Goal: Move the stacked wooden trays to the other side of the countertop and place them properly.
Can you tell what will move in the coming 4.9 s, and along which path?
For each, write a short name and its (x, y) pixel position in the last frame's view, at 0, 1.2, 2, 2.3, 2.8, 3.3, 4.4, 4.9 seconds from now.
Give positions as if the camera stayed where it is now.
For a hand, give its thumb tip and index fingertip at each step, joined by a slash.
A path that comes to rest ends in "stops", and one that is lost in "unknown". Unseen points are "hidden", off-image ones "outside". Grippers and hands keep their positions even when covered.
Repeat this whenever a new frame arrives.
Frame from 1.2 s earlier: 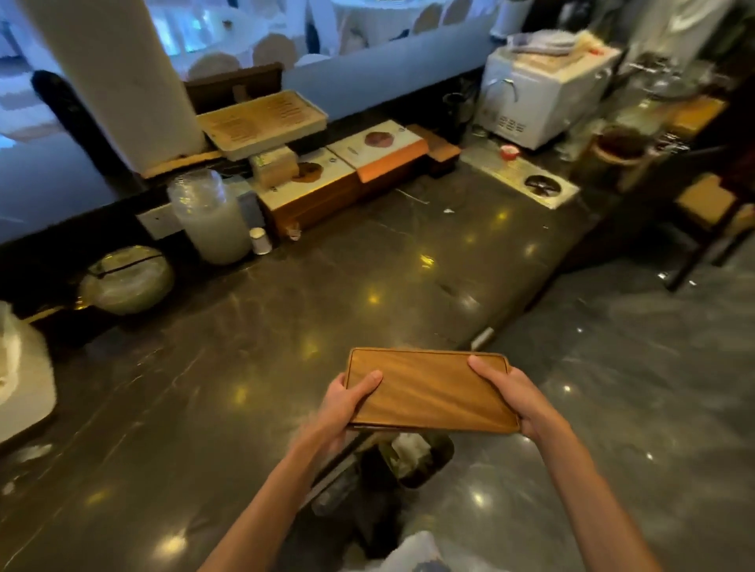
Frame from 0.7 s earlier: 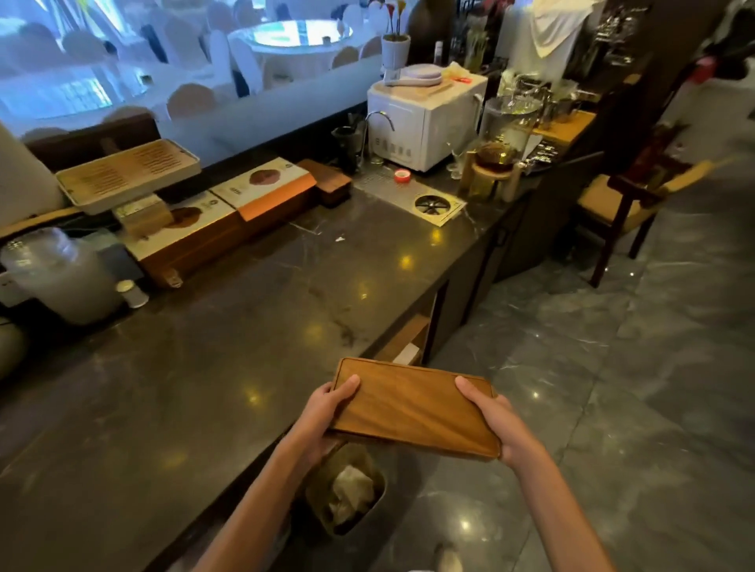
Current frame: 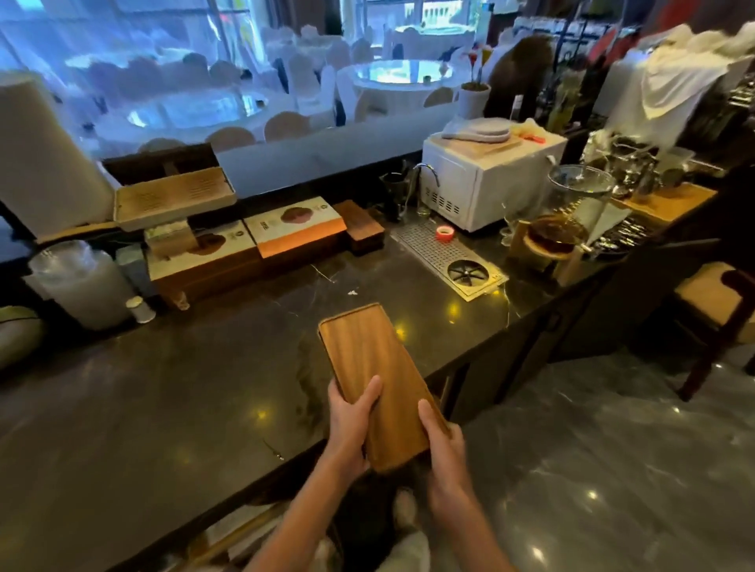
stack of wooden trays: (379, 383) (377, 197) (355, 211) (354, 210) (353, 210) (353, 210) (354, 207) (355, 200)
left hand: (383, 380)/(343, 368) (372, 205)/(369, 215) (360, 226)/(352, 230) (364, 222)/(360, 233) (358, 216)/(360, 219) (356, 216)/(360, 217) (352, 216)/(353, 223) (372, 232)/(360, 218)
right hand: (415, 404)/(425, 419) (384, 194)/(385, 199) (362, 211)/(367, 212) (359, 208)/(362, 210) (356, 206)/(357, 213) (356, 208)/(359, 217) (368, 214)/(368, 216) (378, 227)/(375, 210)

